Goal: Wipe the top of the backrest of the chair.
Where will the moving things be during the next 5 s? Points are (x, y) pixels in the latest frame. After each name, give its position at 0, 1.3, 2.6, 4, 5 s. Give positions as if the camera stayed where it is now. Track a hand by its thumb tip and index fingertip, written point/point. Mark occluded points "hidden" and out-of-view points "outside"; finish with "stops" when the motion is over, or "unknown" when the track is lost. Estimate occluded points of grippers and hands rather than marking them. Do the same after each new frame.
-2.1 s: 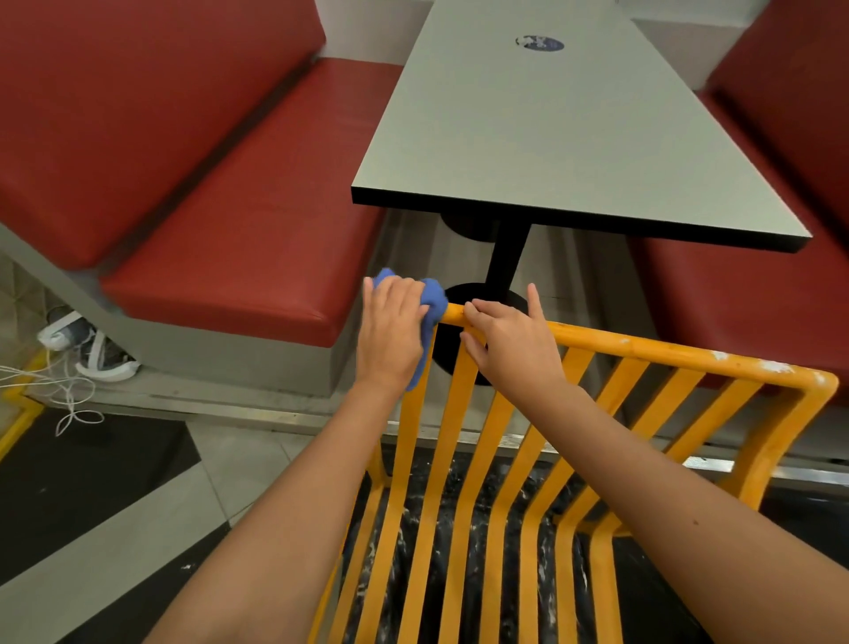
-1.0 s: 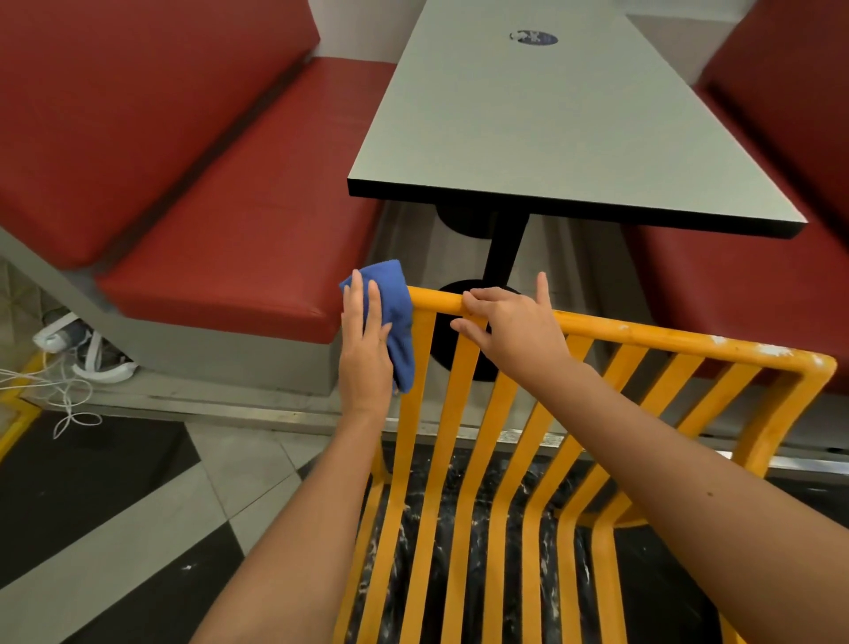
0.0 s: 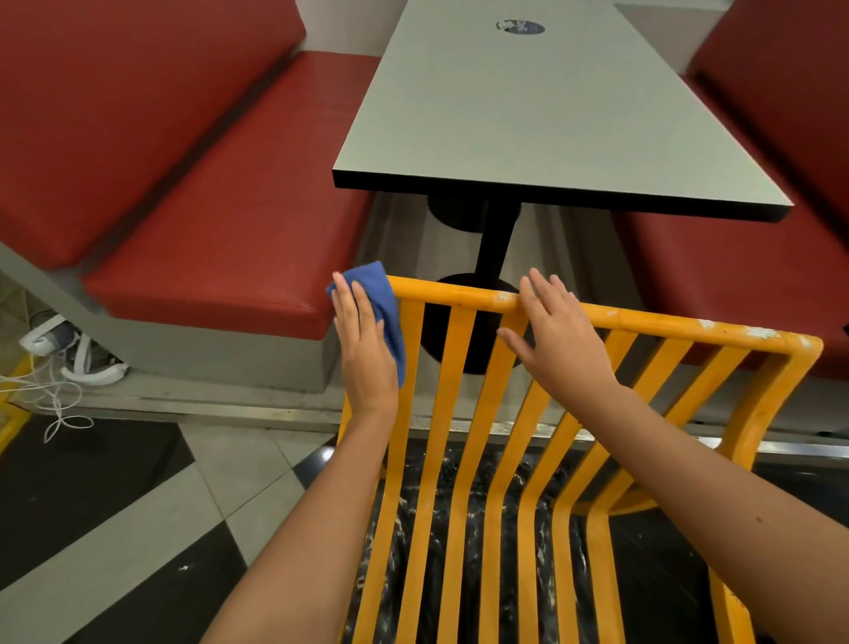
blue cleaning cloth: (379, 303) (392, 292) (469, 304) (510, 331) (516, 328)
left hand: (376, 318)/(350, 278) (395, 280)/(381, 259) (476, 288)/(472, 279) (513, 311)/(516, 290) (522, 272)/(521, 257)
right hand: (501, 328)/(522, 275) (511, 331)/(531, 277) (571, 337)/(580, 284) (584, 337)/(584, 284) (586, 337)/(590, 282)

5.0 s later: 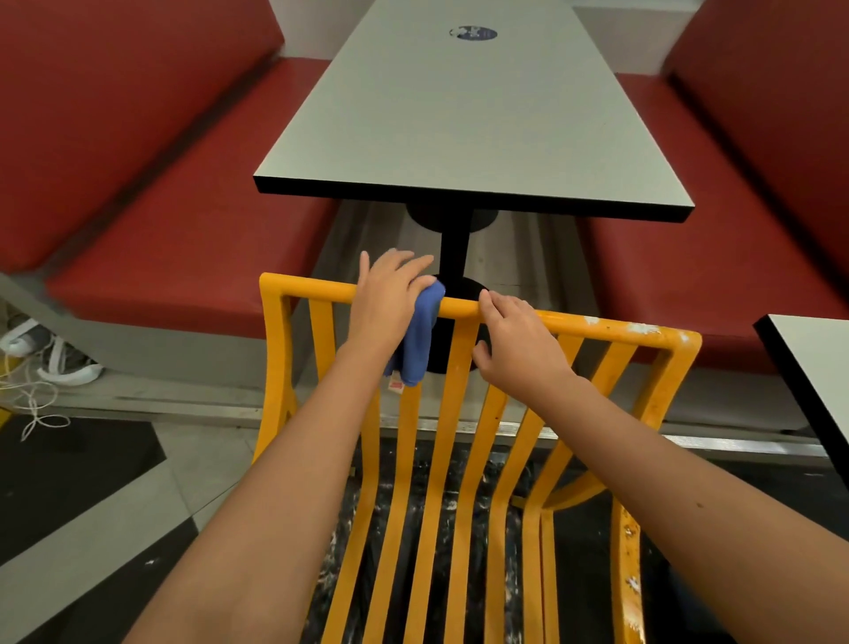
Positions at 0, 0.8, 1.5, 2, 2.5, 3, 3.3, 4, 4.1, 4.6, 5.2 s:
blue cleaning cloth: (419, 325) (414, 329) (436, 332) (428, 329) (430, 333) (436, 334) (513, 346) (508, 342) (479, 342) (470, 340) (473, 340)
left hand: (421, 272)/(425, 258) (412, 281)/(418, 282) (430, 289)/(434, 288) (407, 282)/(419, 274) (389, 279)/(401, 283) (391, 279)/(396, 292) (394, 277)/(396, 290) (449, 288)/(456, 295) (452, 292)/(456, 296) (440, 296)/(444, 284) (444, 303)/(443, 292)
right hand: (474, 334)/(481, 281) (481, 336)/(488, 283) (498, 339)/(502, 288) (439, 321)/(449, 269) (438, 330)/(441, 298) (448, 346)/(438, 286) (528, 340)/(521, 296) (517, 336)/(510, 291) (491, 338)/(483, 285) (479, 327)/(476, 284) (479, 319)/(475, 282)

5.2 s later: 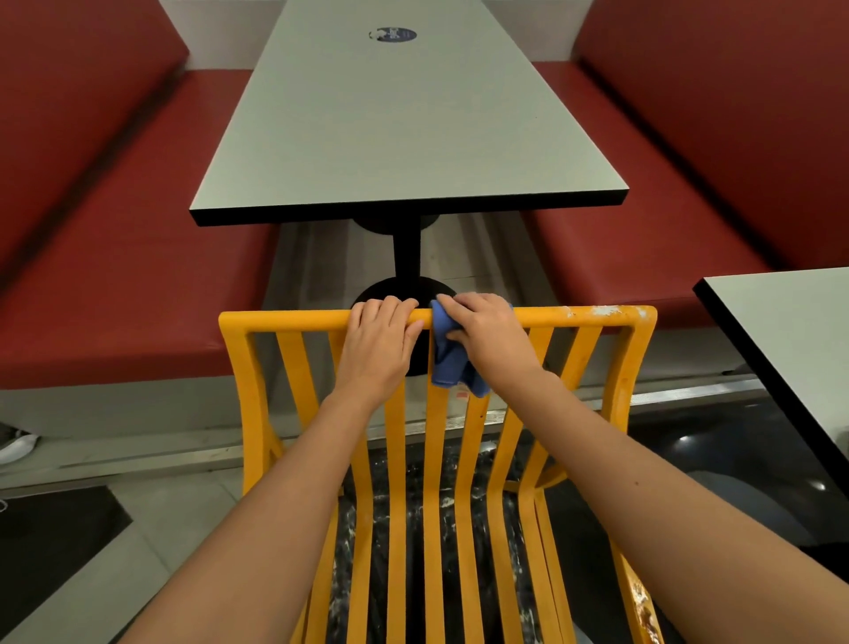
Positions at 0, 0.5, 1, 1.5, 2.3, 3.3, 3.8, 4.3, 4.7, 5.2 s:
blue cleaning cloth: (450, 347) (441, 345) (449, 343) (446, 348) (478, 339) (492, 341) (516, 341) (538, 336) (534, 338) (546, 336)
left hand: (418, 316)/(412, 304) (413, 329)/(410, 297) (406, 338)/(404, 300) (405, 335)/(402, 299) (409, 332)/(401, 299) (411, 332)/(400, 297) (502, 325)/(497, 299) (543, 312)/(526, 301) (536, 312)/(523, 302) (551, 311)/(534, 300)
right hand: (452, 325)/(443, 289) (451, 339)/(441, 301) (461, 346)/(451, 301) (456, 330)/(442, 291) (475, 337)/(474, 285) (495, 328)/(489, 287) (515, 349)/(537, 265) (604, 356)/(647, 301) (619, 357)/(661, 296) (616, 359)/(658, 297)

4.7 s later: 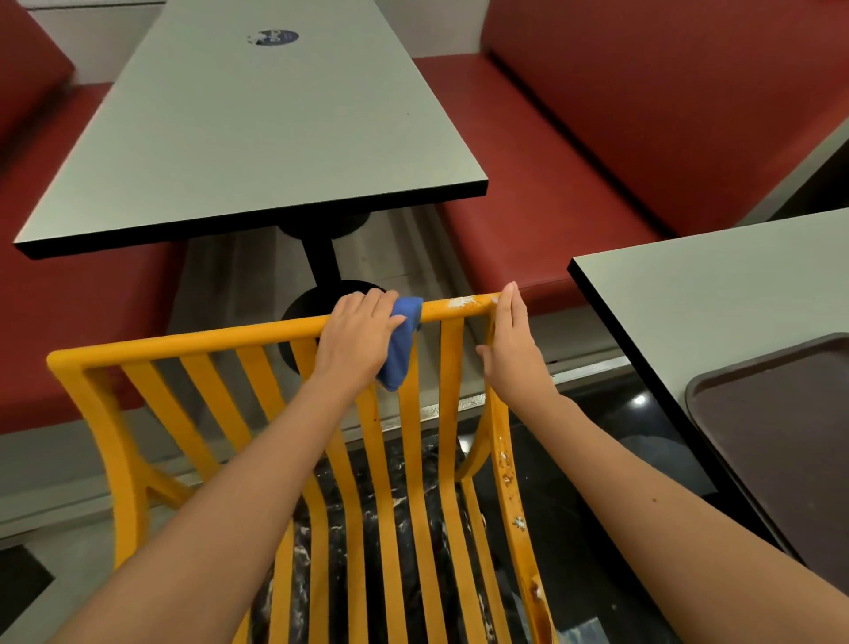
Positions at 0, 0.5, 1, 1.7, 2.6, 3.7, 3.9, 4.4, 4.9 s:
blue cleaning cloth: (401, 337) (411, 334) (416, 336) (402, 326) (422, 336) (443, 328) (435, 329) (437, 324) (438, 320)
left hand: (397, 312)/(387, 302) (411, 308)/(399, 299) (411, 306)/(402, 300) (419, 314)/(385, 288) (434, 319)/(430, 299) (446, 321)/(456, 299) (441, 316)/(450, 293) (435, 326)/(452, 295) (441, 327)/(458, 299)

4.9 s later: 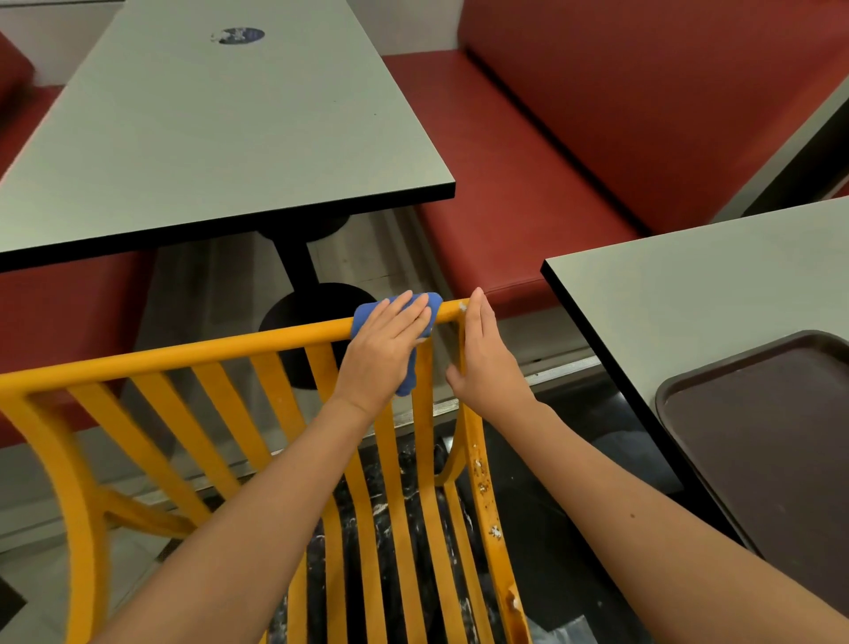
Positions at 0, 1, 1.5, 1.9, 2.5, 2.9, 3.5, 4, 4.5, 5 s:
blue cleaning cloth: (405, 329) (399, 315) (395, 324) (428, 330) (431, 333) (419, 336) (440, 332) (435, 336) (445, 336) (445, 330)
left hand: (408, 336)/(424, 308) (398, 348)/(418, 323) (395, 343)/(413, 318) (432, 334)/(447, 303) (446, 322)/(447, 291) (428, 332)/(434, 302) (454, 322)/(459, 301) (448, 312)/(459, 282) (456, 301)/(466, 276) (423, 299)/(431, 277)
right hand: (451, 363)/(477, 290) (448, 363)/(475, 287) (450, 363)/(474, 287) (451, 362)/(474, 287) (434, 407)/(471, 338) (430, 424)/(464, 361) (433, 425)/(463, 361) (427, 427)/(459, 361) (435, 428)/(465, 359) (454, 362)/(487, 314)

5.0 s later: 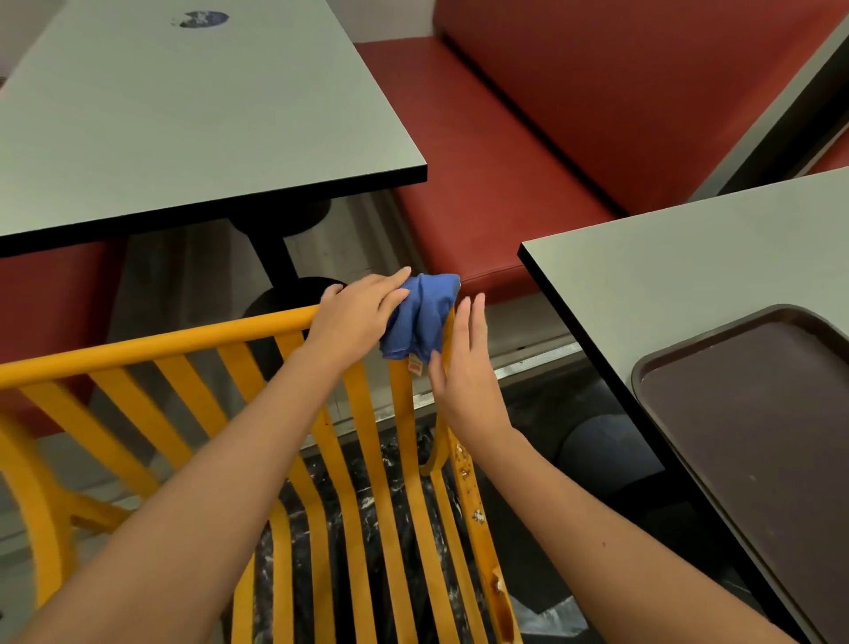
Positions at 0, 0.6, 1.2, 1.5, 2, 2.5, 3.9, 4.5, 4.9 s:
blue cleaning cloth: (419, 315) (412, 294) (417, 282) (434, 315) (421, 296) (431, 328) (433, 349) (429, 330) (430, 347)
left hand: (395, 284)/(404, 261) (360, 307)/(362, 279) (357, 301)/(363, 280) (355, 300)/(363, 281) (358, 304)/(362, 282) (362, 303)/(361, 281) (362, 303)/(368, 283) stops
right hand: (429, 347)/(461, 297) (424, 340)/(431, 277) (422, 348)/(435, 293) (418, 351)/(433, 317) (420, 343)/(444, 280) (410, 381)/(442, 320) (428, 385)/(445, 325) (434, 358)/(447, 300) (441, 375)/(449, 318)

